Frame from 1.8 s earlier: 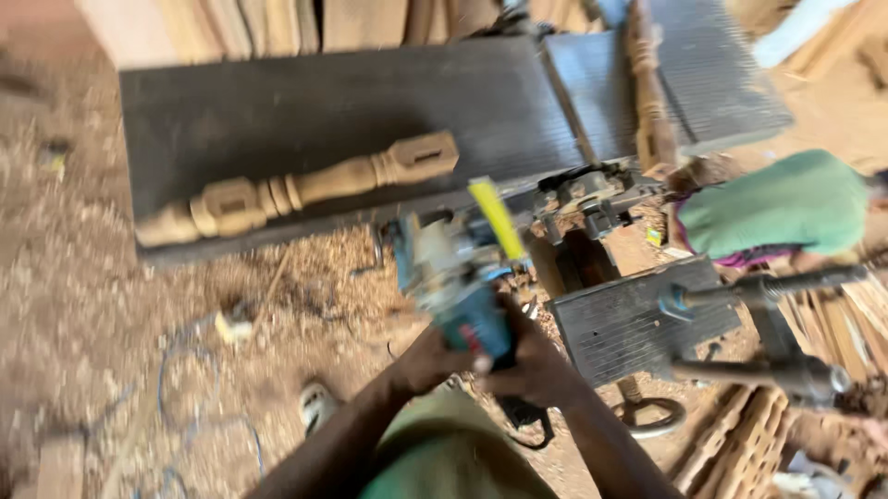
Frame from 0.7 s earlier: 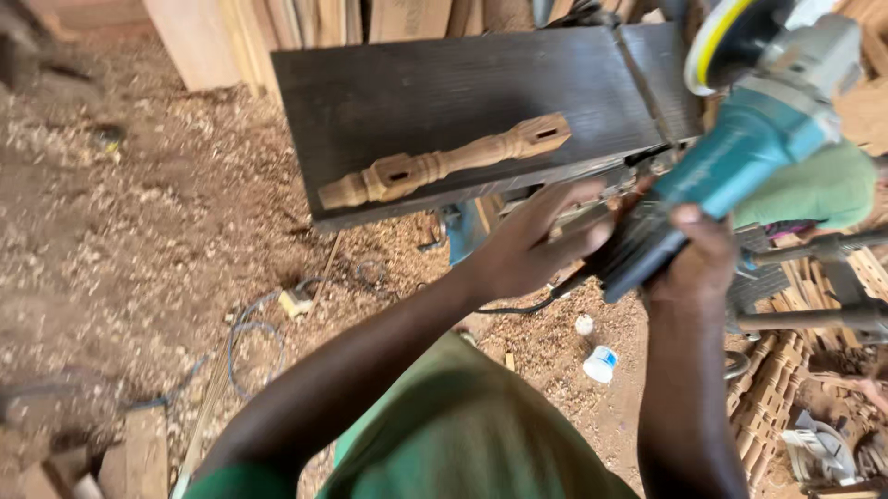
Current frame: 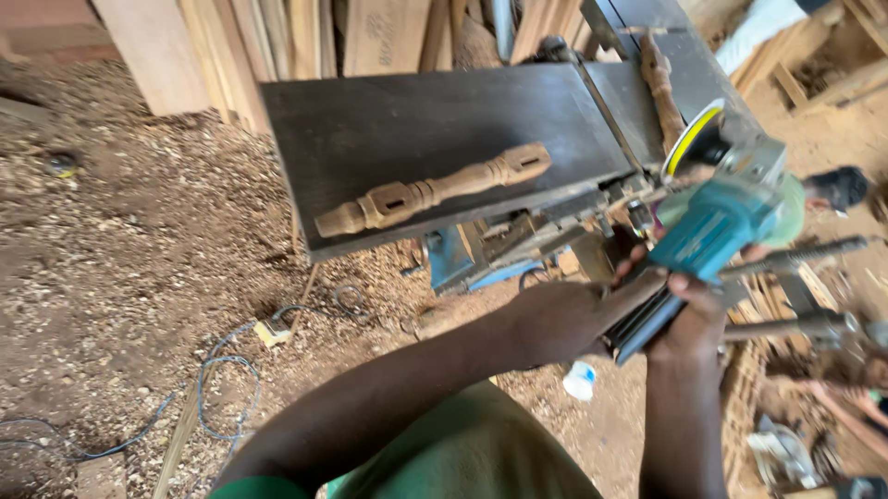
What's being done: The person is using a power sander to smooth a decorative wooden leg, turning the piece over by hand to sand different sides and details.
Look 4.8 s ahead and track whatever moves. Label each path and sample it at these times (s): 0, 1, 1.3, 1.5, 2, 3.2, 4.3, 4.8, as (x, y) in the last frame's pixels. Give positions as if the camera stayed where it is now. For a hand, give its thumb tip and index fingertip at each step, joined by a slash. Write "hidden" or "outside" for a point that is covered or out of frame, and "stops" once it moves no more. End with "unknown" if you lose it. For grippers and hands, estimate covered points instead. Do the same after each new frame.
teal power sander with yellow disc: (710, 229) (606, 194) (589, 179) (585, 169) (586, 189) (592, 227) (572, 222) (591, 214)
turned wooden leg: (437, 190) (437, 190) (437, 190) (437, 190) (437, 190) (452, 223) stops
left hand: (623, 359)/(653, 267) (576, 294)/(573, 220) (595, 258)/(566, 223) (598, 250)/(563, 207) (549, 268)/(536, 238) (370, 265)/(354, 225) (372, 263)/(357, 222) (369, 261)/(350, 218)
right hand: (680, 280)/(661, 238) (590, 229)/(590, 213) (578, 212)/(574, 195) (577, 207)/(572, 187) (577, 228)/(576, 208) (592, 265)/(588, 247) (577, 261)/(572, 243) (592, 255)/(585, 233)

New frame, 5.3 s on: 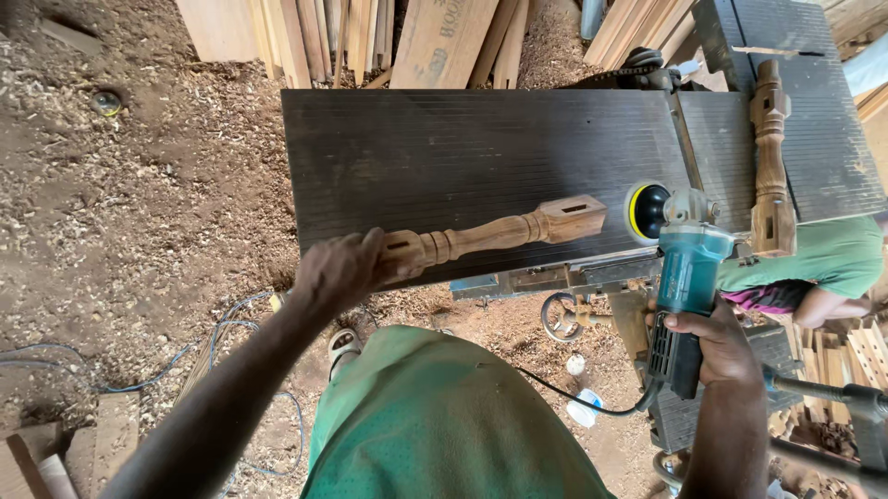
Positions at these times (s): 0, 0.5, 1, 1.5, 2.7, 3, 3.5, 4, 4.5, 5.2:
teal power sander with yellow disc: (687, 273) (651, 273) (643, 271) (609, 278) (682, 269) (660, 271) (642, 274) (624, 274) (615, 281) (667, 273)
turned wooden leg: (469, 240) (464, 233) (469, 239) (472, 239) (457, 216) (458, 214) (462, 232) (465, 231) (465, 233) (458, 223)
left hand: (400, 271)/(371, 245) (387, 281)/(364, 233) (384, 285)/(369, 236) (385, 283)/(369, 235) (376, 247)/(355, 230) (388, 264)/(364, 210) (389, 263)/(371, 215) (391, 262)/(374, 211) (390, 263)/(373, 209) (389, 242)/(362, 222)
right hand: (666, 320)/(660, 291) (635, 320)/(636, 290) (620, 316)/(623, 290) (608, 324)/(606, 283) (664, 314)/(662, 283) (643, 316)/(643, 285) (628, 319)/(632, 286) (614, 321)/(616, 297) (606, 328)/(606, 295) (647, 316)/(645, 287)

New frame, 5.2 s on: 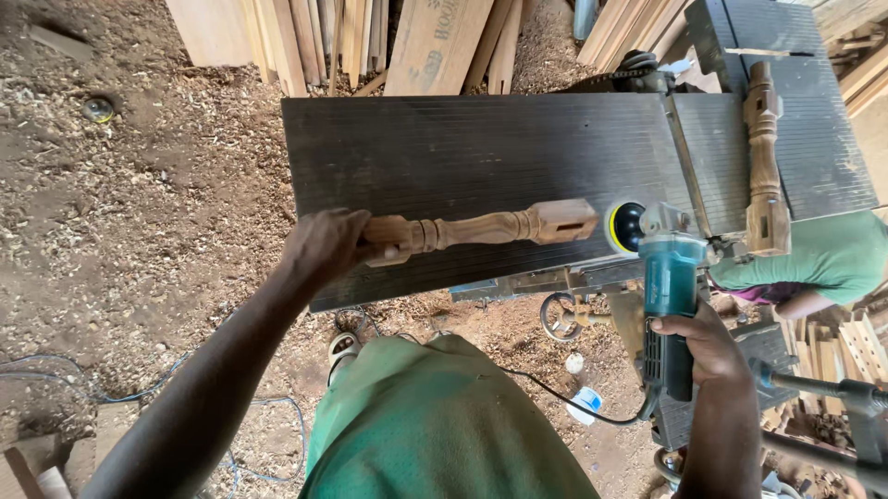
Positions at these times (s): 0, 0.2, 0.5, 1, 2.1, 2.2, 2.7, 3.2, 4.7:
teal power sander with yellow disc: (669, 280) (658, 281) (655, 272) (612, 268) (609, 261) (641, 247) (668, 268) (645, 257) (622, 252)
turned wooden leg: (458, 231) (456, 216) (457, 217) (462, 222) (466, 223) (464, 219) (458, 213) (463, 225) (459, 218)
left hand: (389, 254)/(362, 235) (388, 228)/(371, 211) (384, 254)/(366, 211) (387, 261)/(370, 214) (393, 262)/(374, 211) (393, 264)/(373, 206) (391, 257)/(371, 222) (387, 263)/(372, 213) (386, 257)/(371, 208)
right hand: (650, 323)/(648, 294) (644, 324)/(644, 290) (639, 317)/(638, 282) (606, 316)/(607, 277) (609, 306)/(607, 268) (627, 293)/(626, 266) (654, 310)/(652, 281) (630, 302)/(629, 277) (607, 303)/(610, 266)

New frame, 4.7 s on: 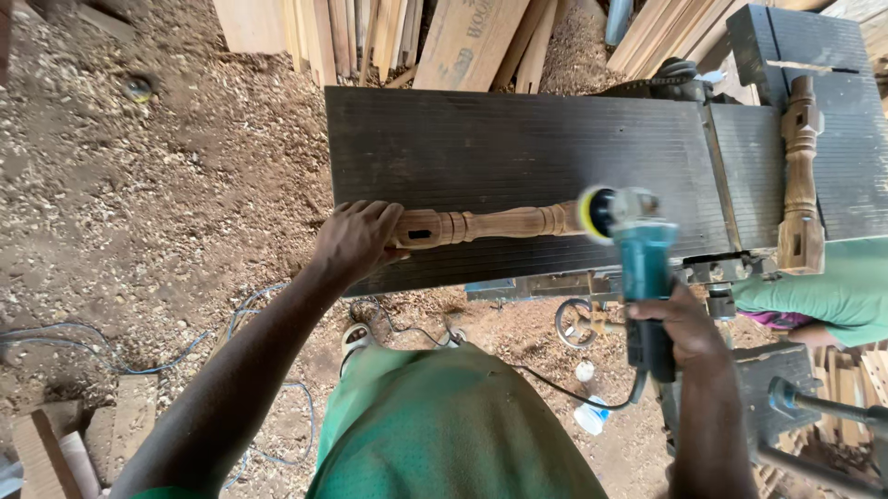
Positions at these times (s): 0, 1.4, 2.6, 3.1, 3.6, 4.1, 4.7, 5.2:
teal power sander with yellow disc: (644, 266) (636, 288) (713, 350) (718, 369) (701, 365) (669, 302) (620, 289) (593, 291)
turned wooden leg: (481, 225) (485, 239) (498, 233) (465, 180) (469, 168) (409, 196) (442, 233) (456, 242)
left hand: (407, 259)/(395, 210) (407, 269)/(394, 224) (421, 271)/(400, 227) (373, 165)/(391, 121) (549, 258)/(526, 235) (341, 259)/(352, 223) (383, 257)/(378, 208) (379, 282)/(357, 233)
right hand: (627, 317)/(631, 280) (622, 338)/(623, 301) (690, 392)/(681, 357) (691, 412)/(691, 380) (683, 413)/(681, 372) (657, 354)/(653, 315) (608, 339)/(610, 299) (590, 343)/(592, 295)

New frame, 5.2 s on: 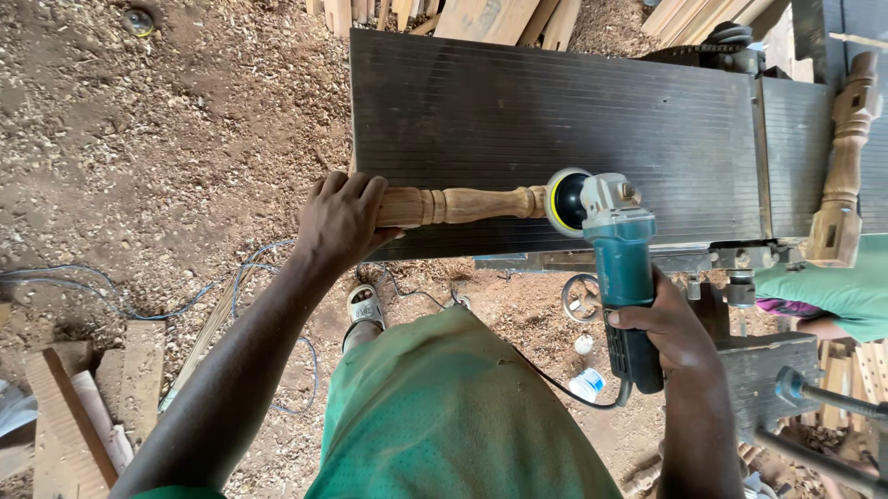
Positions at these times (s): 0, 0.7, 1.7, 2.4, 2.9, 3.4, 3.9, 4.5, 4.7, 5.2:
teal power sander with yellow disc: (622, 263) (634, 261) (651, 251) (667, 257) (750, 278) (663, 277) (658, 269) (644, 254) (634, 262) (652, 254)
left hand: (400, 242)/(379, 188) (412, 251)/(390, 201) (416, 251)/(391, 198) (417, 242)/(385, 185) (413, 188)/(383, 191) (418, 242)/(396, 191) (418, 245)/(400, 191) stops
right hand: (615, 316)/(618, 267) (627, 310)/(635, 268) (630, 298)/(639, 261) (648, 299)/(655, 265) (718, 324)/(721, 282) (645, 323)/(651, 284) (632, 312)/(643, 274) (623, 303)/(628, 266) (623, 304)/(629, 267) (628, 293)/(636, 257)

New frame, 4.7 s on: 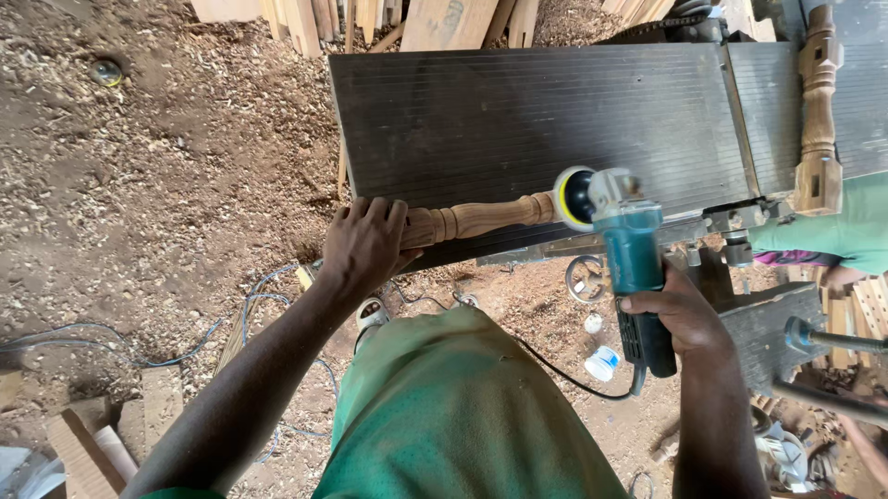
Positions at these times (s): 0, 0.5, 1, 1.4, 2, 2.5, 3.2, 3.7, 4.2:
teal power sander with yellow disc: (631, 254) (648, 244) (624, 257) (713, 243) (663, 258) (633, 253) (646, 239) (627, 250) (709, 241)
left hand: (420, 258)/(396, 208) (420, 256)/(398, 207) (416, 258)/(395, 209) (420, 257)/(390, 231) (408, 253)/(382, 201) (418, 255)/(393, 208) (418, 259)/(394, 213) (417, 257)/(393, 210) (413, 236)/(392, 227)
right hand: (625, 297)/(627, 259) (629, 286)/(633, 248) (623, 301)/(623, 260) (690, 294)/(688, 250) (650, 306)/(653, 262) (620, 296)/(625, 257) (628, 287)/(633, 251) (621, 293)/(624, 254) (684, 286)/(690, 246)

